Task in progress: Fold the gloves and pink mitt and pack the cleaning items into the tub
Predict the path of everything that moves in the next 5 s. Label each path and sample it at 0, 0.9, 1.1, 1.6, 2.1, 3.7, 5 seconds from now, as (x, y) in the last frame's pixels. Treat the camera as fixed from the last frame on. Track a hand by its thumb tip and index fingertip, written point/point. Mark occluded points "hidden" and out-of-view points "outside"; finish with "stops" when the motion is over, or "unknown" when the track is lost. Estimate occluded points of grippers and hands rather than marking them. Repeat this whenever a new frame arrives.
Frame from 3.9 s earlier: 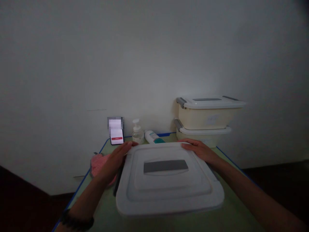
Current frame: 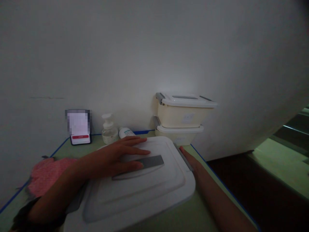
cream storage box with white lid: (135, 187) (134, 188) (135, 188) (141, 184) (145, 179) (180, 184) (180, 184)
cream storage box with white lid: (179, 134) (179, 134) (179, 134) (179, 134) (179, 134) (177, 133) (221, 167)
cream tub with grey latches: (184, 116) (184, 116) (184, 116) (184, 116) (184, 116) (180, 118) (225, 103)
white lid with grey handle: (186, 99) (186, 99) (186, 99) (186, 99) (186, 99) (184, 98) (247, 50)
left hand: (136, 169)/(146, 154) (139, 167)/(151, 155) (138, 159)/(147, 153) (106, 160)/(113, 154) (102, 156)/(110, 153) (163, 117)/(158, 113) (168, 109)/(163, 100)

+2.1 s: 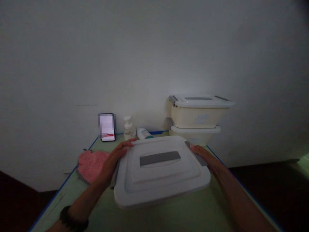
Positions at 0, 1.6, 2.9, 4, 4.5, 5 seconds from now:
cream storage box with white lid: (161, 175) (195, 184) (195, 184) (195, 150) (191, 138) (192, 136)
cream storage box with white lid: (193, 135) (192, 133) (233, 161) (207, 124) (197, 116) (198, 115)
cream tub with grey latches: (199, 117) (195, 118) (238, 103) (214, 91) (202, 90) (200, 90)
white lid with grey handle: (200, 100) (198, 99) (259, 52) (223, 65) (207, 68) (206, 69)
left hand: (128, 148)/(133, 147) (177, 118)/(172, 114) (182, 111)/(177, 103) (192, 143)/(176, 113) (186, 131)/(174, 110) (186, 129)/(172, 110)
right hand: (188, 147)/(187, 158) (216, 124)/(212, 119) outside/(267, 122) (240, 128)/(219, 132) (214, 120)/(213, 118) (216, 118)/(214, 117)

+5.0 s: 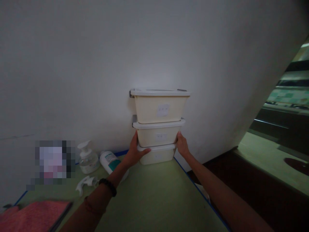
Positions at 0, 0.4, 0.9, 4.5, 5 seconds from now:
cream tub with grey latches: (160, 109) (159, 111) (159, 109) outside outside
white lid with grey handle: (160, 92) (160, 93) (159, 90) (112, 202) (111, 203)
left hand: (149, 149)/(137, 130) (123, 117)/(124, 113) (131, 97)/(140, 94) (51, 210)/(64, 186) (51, 209)/(63, 186)
right hand: (175, 133)/(174, 131) (194, 115)/(184, 114) (193, 91)/(177, 91) (136, 167)/(133, 160) (138, 167)/(131, 162)

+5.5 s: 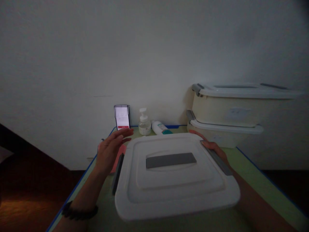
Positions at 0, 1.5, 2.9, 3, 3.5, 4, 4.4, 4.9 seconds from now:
cream tub with grey latches: (174, 193) (171, 191) (136, 176) (135, 176) (136, 178) (136, 183) (131, 182) (128, 169)
white lid with grey handle: (171, 166) (170, 165) (126, 152) (126, 151) (126, 153) (128, 160) (129, 148) (202, 151)
left hand: (125, 137)/(130, 131) (131, 147)/(138, 137) (117, 129)/(124, 128) (119, 128)/(125, 127) (126, 127)/(130, 132) (125, 128)/(129, 132) (115, 117)/(126, 120) (134, 137)/(139, 131)
right hand: (200, 140)/(187, 132) (205, 149)/(197, 157) (136, 142)/(137, 141) (127, 144)/(134, 142) (119, 137)/(137, 145) (116, 154)/(141, 152) (118, 139)/(141, 139) (186, 134)/(197, 144)

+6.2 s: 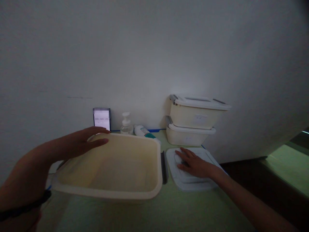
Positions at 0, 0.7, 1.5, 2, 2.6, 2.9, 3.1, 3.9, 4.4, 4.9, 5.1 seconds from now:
cream tub with grey latches: (115, 169) (120, 166) (165, 150) (200, 157) stops
white lid with grey handle: (194, 167) (204, 184) stops
pink mitt with grey trim: (64, 158) (64, 158) (64, 158) (64, 158) (64, 158) (89, 165) (90, 165) (120, 165) (124, 154) (126, 158) (127, 162)
left hand: (108, 139)/(109, 134) (107, 137)/(111, 138) (126, 123)/(131, 124) (168, 142)/(168, 134) (149, 157)/(151, 148) (117, 159)/(115, 158) (112, 162)/(107, 160) (122, 188)/(128, 170) (125, 167)/(129, 165) (123, 167)/(127, 167) (116, 158)/(119, 157)
right hand: (178, 165)/(177, 153) (158, 151)/(149, 155) (192, 131)/(185, 131) (223, 137)/(214, 140) (214, 136)/(210, 135) (175, 157)/(170, 151) (140, 181)/(138, 178) (138, 175)/(133, 169) (137, 171)/(137, 163) (140, 162)/(139, 161) (142, 163)/(137, 156)

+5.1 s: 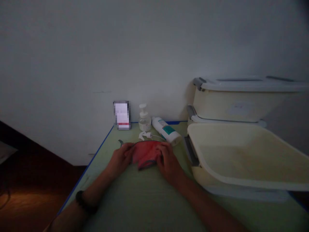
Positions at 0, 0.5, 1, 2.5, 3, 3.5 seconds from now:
pink mitt with grey trim: (145, 154) (147, 154) (139, 158) (137, 158) (133, 152) (125, 160)
left hand: (135, 149)/(137, 148) (137, 151)/(137, 148) (128, 139)/(129, 140) (130, 145)/(133, 139) (115, 134)/(117, 133) unknown
right hand: (160, 156)/(154, 149) (160, 156)/(157, 138) (156, 162)/(162, 141) (151, 154)/(149, 150) (160, 159)/(157, 144) (152, 157)/(153, 147)

